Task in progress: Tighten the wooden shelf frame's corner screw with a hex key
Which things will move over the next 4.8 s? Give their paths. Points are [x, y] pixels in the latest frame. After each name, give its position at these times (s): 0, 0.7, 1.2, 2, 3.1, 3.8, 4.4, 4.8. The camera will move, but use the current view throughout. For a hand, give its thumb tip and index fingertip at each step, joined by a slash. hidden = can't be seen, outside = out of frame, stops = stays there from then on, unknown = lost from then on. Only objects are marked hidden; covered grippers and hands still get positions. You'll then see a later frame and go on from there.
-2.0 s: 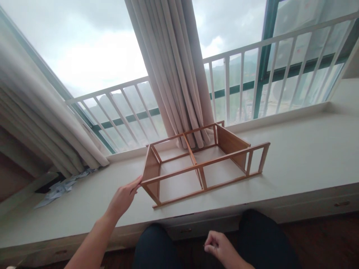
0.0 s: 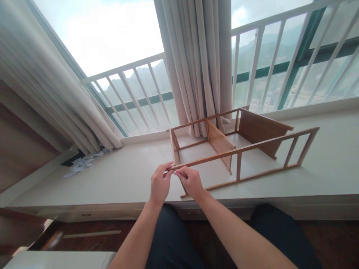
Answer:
wooden shelf frame: [229, 149] [227, 148] [226, 148] [240, 143] [255, 141] [248, 140] stops
silver hex key: [182, 174] [181, 175] [184, 174] [218, 168] [229, 176] [231, 171] [243, 176] [244, 174]
left hand: [172, 170]/[174, 163] [173, 170]/[177, 163] [174, 170]/[179, 163] [204, 168]/[210, 161] [218, 173]/[223, 165] [221, 170]/[223, 170] stops
right hand: [175, 172]/[175, 175] [175, 172]/[173, 174] [179, 171]/[176, 174] [208, 167]/[210, 169] [222, 171]/[219, 172] [221, 167]/[223, 172] [235, 181]/[239, 176] [240, 173]/[239, 176]

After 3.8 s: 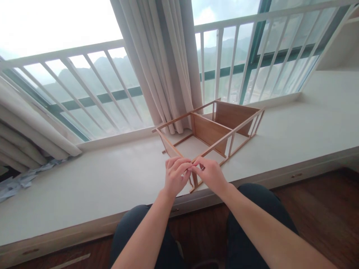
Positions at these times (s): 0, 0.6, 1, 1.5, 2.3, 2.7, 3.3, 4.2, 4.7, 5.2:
wooden shelf frame: [212, 135] [212, 134] [211, 134] [208, 132] [205, 132] stops
silver hex key: [200, 167] [209, 170] [211, 168] [200, 169] stops
right hand: [190, 165]/[193, 169] [203, 176]/[206, 170] [207, 168]/[206, 171] [203, 172]/[202, 171] [200, 172]/[199, 175] [198, 174]/[199, 179] [201, 177]/[202, 174] [198, 172]/[197, 185] [198, 174]/[198, 188] [199, 176]/[198, 177]

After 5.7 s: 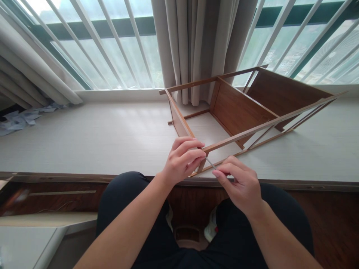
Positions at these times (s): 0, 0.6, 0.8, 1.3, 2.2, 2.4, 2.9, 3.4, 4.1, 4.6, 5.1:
right hand: [215, 171]/[216, 178] [215, 170]/[214, 169] [216, 169]/[213, 168] [214, 169]/[209, 159] [207, 169]/[201, 162] [209, 173]/[212, 160] [214, 177]/[211, 181] [218, 176]/[216, 174] [221, 179]/[217, 178] [220, 178]/[214, 177] [219, 176]/[218, 174]

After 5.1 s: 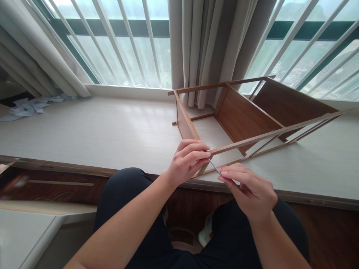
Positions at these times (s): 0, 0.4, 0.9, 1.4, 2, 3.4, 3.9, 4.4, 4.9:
silver hex key: [215, 168] [216, 168] [217, 168] [215, 171] [216, 168] [223, 171] [217, 169] [215, 167] [214, 166]
right hand: [222, 179]/[222, 177] [216, 178]/[217, 181] [217, 177]/[215, 181] [222, 178]/[221, 176] [223, 180]/[220, 179] [219, 180]/[226, 176] [222, 180]/[221, 178] [222, 180]/[218, 179] [220, 178]/[218, 174]

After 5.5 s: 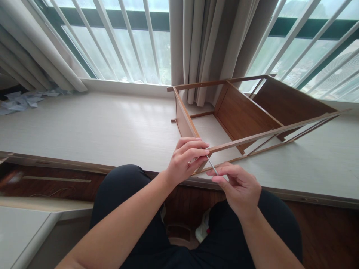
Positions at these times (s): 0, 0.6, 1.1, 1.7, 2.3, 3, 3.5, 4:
right hand: [211, 179]/[216, 177] [214, 173]/[209, 182] [214, 174]/[208, 181] [209, 178]/[206, 177] [209, 179]/[212, 178] [211, 178]/[211, 178] [215, 176]/[215, 172] [220, 172]/[215, 166]

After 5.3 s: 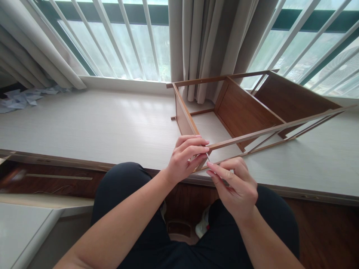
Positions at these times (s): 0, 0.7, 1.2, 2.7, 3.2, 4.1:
silver hex key: [209, 160] [213, 162] [211, 162] [211, 162] [210, 165] [215, 168]
left hand: [207, 156]/[210, 152] [207, 157]/[209, 153] [207, 156]/[209, 153] [207, 156]/[209, 153] [207, 157]/[209, 152] [206, 173]/[206, 176]
right hand: [213, 170]/[207, 163] [206, 174]/[208, 165] [204, 177]/[207, 165] [211, 174]/[208, 167] [212, 178]/[209, 175] [216, 187]/[215, 180]

